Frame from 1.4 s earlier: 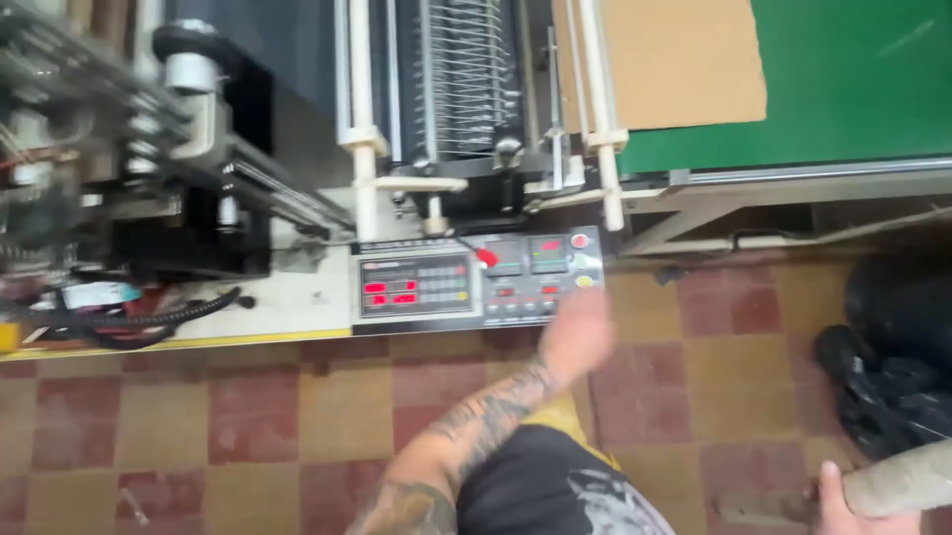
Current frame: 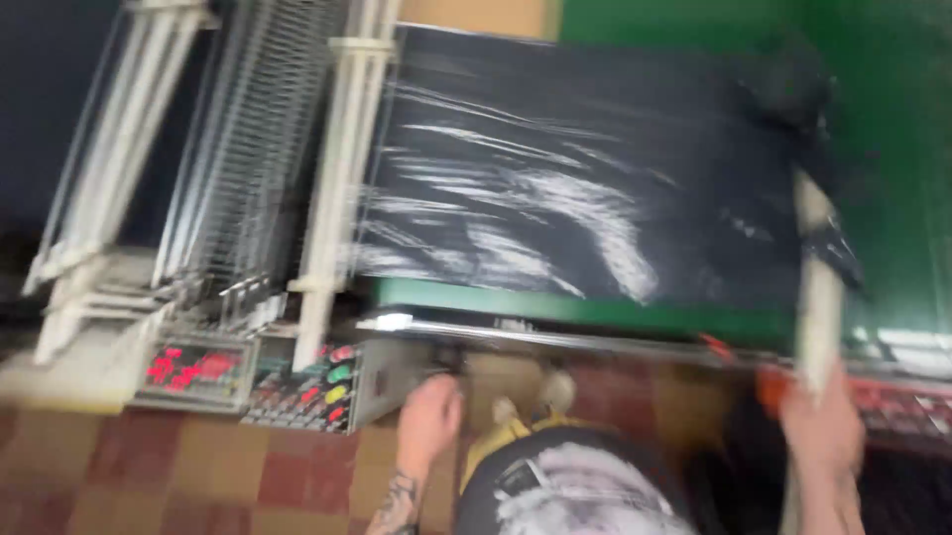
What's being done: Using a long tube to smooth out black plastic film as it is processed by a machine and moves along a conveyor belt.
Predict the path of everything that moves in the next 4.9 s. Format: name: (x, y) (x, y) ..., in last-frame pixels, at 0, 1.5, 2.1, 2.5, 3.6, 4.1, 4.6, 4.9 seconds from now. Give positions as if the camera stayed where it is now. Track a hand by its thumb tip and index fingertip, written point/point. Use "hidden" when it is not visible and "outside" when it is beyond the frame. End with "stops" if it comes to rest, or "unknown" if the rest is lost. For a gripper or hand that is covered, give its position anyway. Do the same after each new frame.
long whitish tube: (820, 320) (448, 217) (455, 259) (769, 289) (444, 261) (690, 261) (784, 278) (570, 227)
left hand: (456, 399)/(456, 384) (480, 300)/(451, 288) (490, 305)/(456, 299) (748, 344)/(733, 313) (487, 298)/(447, 294) (676, 330)/(658, 297) (736, 337)/(724, 294) (573, 299)/(555, 274)

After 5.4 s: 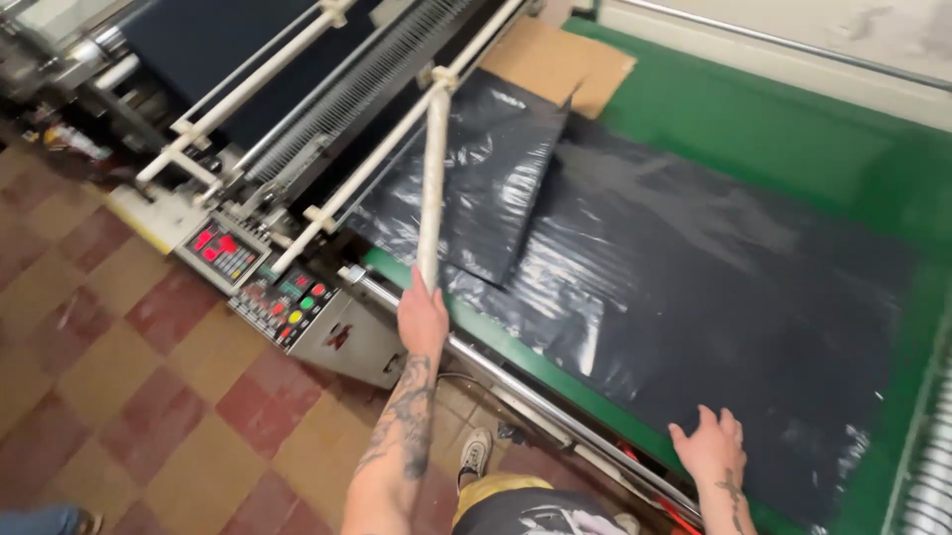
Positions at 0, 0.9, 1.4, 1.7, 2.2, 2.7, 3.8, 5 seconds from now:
long whitish tube: (430, 238) (677, 384) (438, 236) (432, 233) (657, 366) (485, 242) (669, 368) (422, 245)
left hand: (439, 290)/(415, 269) (617, 419)/(630, 384) (446, 297)/(423, 274) (442, 288)/(418, 268) (621, 417)/(616, 370) (473, 311)/(460, 286) (613, 415)/(616, 377) (441, 295)/(414, 273)
right hand: (674, 422)/(704, 409) (690, 409)/(697, 416) (687, 415)/(725, 412) (684, 416)/(719, 416) (695, 409)/(696, 432) (671, 416)/(703, 407) (659, 423)/(678, 445) (675, 414)/(702, 404)

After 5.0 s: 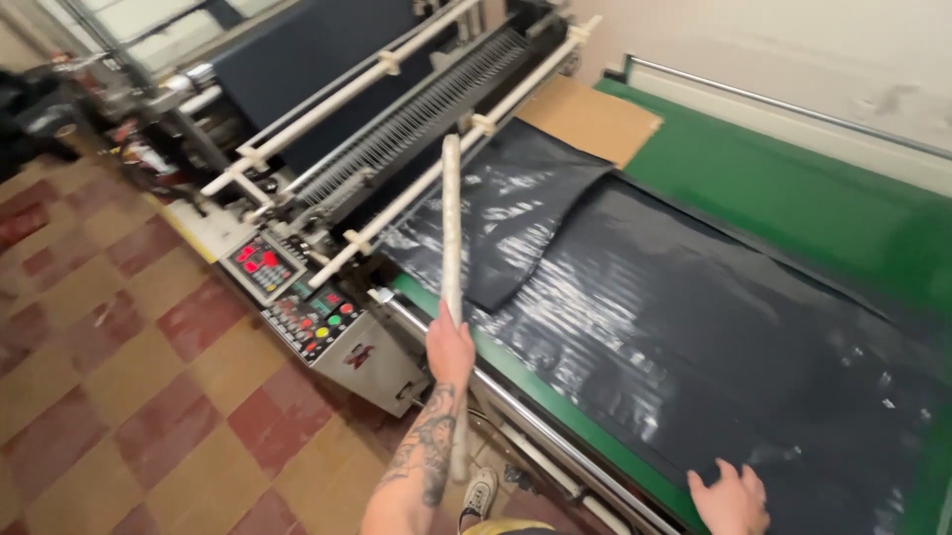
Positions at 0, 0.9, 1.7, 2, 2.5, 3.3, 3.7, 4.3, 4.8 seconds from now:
long whitish tube: (452, 275) (720, 447) (458, 274) (592, 334) (690, 431) (446, 283) (616, 392) (565, 304) (441, 278)
left hand: (466, 325)/(443, 301) (646, 484)/(663, 447) (467, 326)/(447, 303) (560, 397)/(557, 366) (628, 467)/(645, 433) (461, 317)/(439, 299) (598, 433)/(597, 395) (529, 372)/(524, 341) (459, 322)/(433, 305)
right hand: (692, 469)/(721, 461) (699, 467)/(698, 487) (684, 472)/(714, 472) (693, 467)/(699, 489) (700, 476)/(713, 492) (690, 469)/(717, 470) (664, 472)/(676, 496) (666, 459)/(676, 455) (663, 466)/(688, 458)

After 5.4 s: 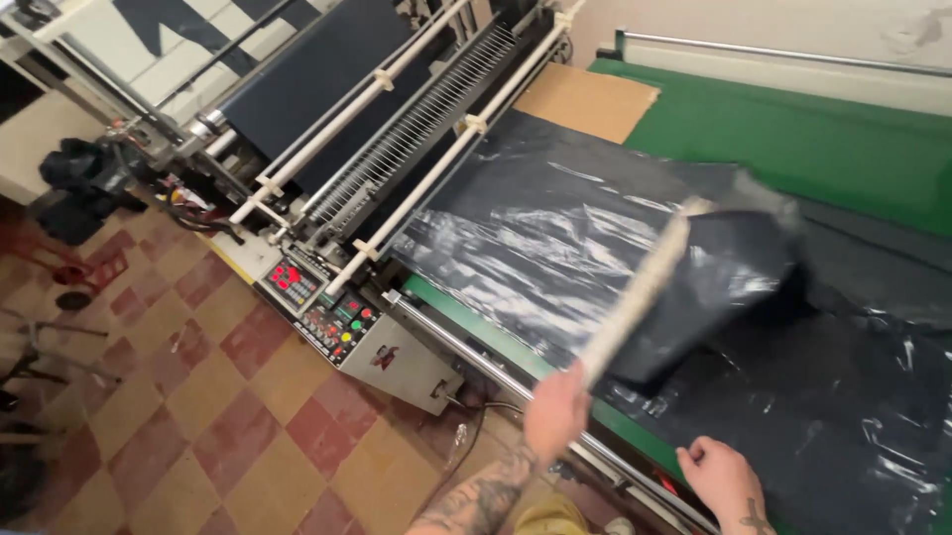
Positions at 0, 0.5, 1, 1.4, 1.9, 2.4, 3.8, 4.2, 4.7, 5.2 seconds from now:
long whitish tube: (617, 327) (724, 415) (478, 283) (469, 275) (477, 269) (477, 269) (529, 293) (716, 414) (533, 287) (503, 283)
left hand: (579, 391)/(574, 357) (655, 456)/(668, 421) (494, 337)/(471, 317) (479, 327)/(456, 309) (484, 329)/(462, 307) (483, 327)/(464, 307) (520, 349)/(507, 320) (662, 455)/(671, 415) (521, 351)/(510, 324) (500, 341)/(484, 318)
right hand: (681, 449)/(695, 471) (674, 457)/(682, 462) (690, 446)/(716, 440) (688, 442)/(708, 436) (690, 429)/(689, 430) (686, 429)/(689, 431) (679, 439)/(682, 451) (670, 462)/(669, 459) (691, 437)/(708, 429) (687, 447)/(707, 432)

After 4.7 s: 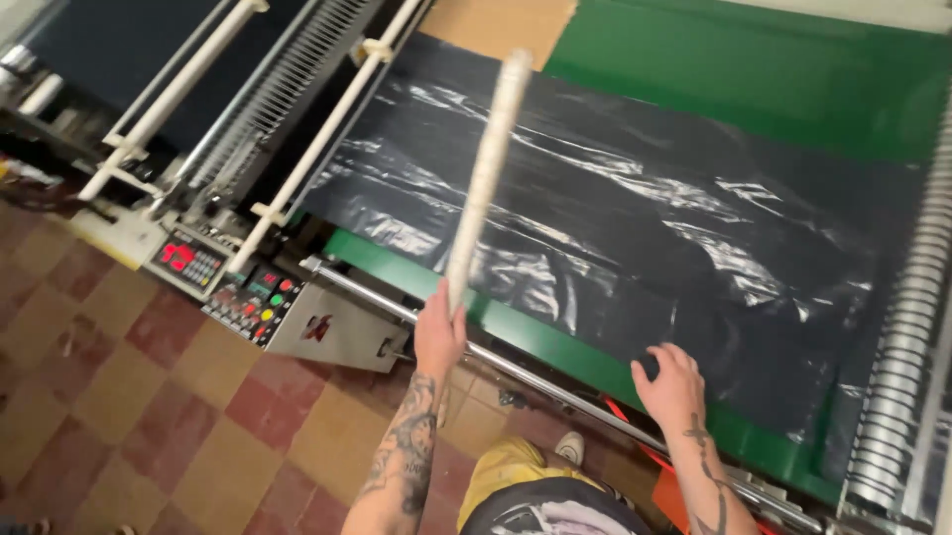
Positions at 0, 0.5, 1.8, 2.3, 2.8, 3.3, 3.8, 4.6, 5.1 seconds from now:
long whitish tube: (469, 238) (435, 237) (552, 300) (614, 304) (403, 238) (471, 255) (672, 339) (386, 241) (547, 285)
left hand: (464, 308)/(448, 281) (441, 301)/(420, 278) (543, 349)/(534, 318) (556, 363)/(560, 329) (420, 293)/(394, 274) (468, 309)/(448, 283) (623, 389)/(627, 350) (411, 285)/(381, 272) (528, 343)/(519, 315)
right hand: (635, 366)/(649, 356) (632, 375)/(648, 357) (627, 377)/(643, 357) (629, 378)/(645, 362) (632, 371)/(648, 355) (628, 377)/(644, 361) (641, 376)/(646, 389) (630, 374)/(659, 356) (628, 377)/(653, 362)

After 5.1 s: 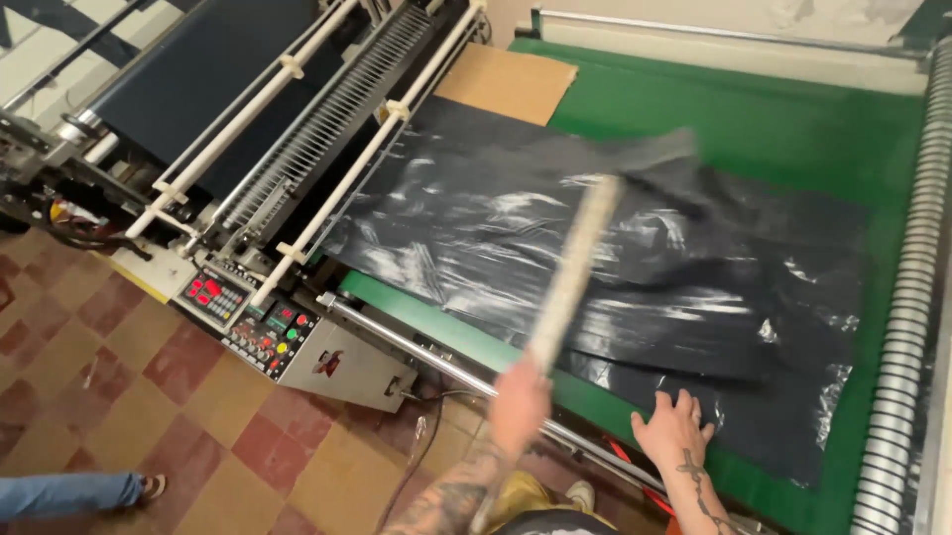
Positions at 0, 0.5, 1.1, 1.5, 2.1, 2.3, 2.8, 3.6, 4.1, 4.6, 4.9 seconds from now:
long whitish tube: (553, 320) (636, 349) (402, 276) (438, 275) (673, 379) (609, 333) (390, 276) (667, 386) (531, 311) (365, 273) (421, 265)
left hand: (535, 376)/(527, 349) (584, 417)/(583, 380) (424, 323)/(399, 311) (446, 326)/(426, 304) (624, 432)/(625, 402) (562, 400)/(558, 370) (414, 317)/(387, 305) (632, 439)/(633, 400) (511, 368)/(501, 337) (388, 309)/(360, 299) (418, 316)/(403, 294)
right hand: (636, 415)/(661, 401) (648, 407)/(678, 387) (634, 418)/(657, 397) (630, 413)/(651, 396) (637, 419)/(655, 413) (653, 399)/(655, 413) (634, 416)/(654, 403) (639, 427)/(657, 412) (648, 393)/(662, 390) (627, 393)/(644, 366) (633, 429)/(655, 400)

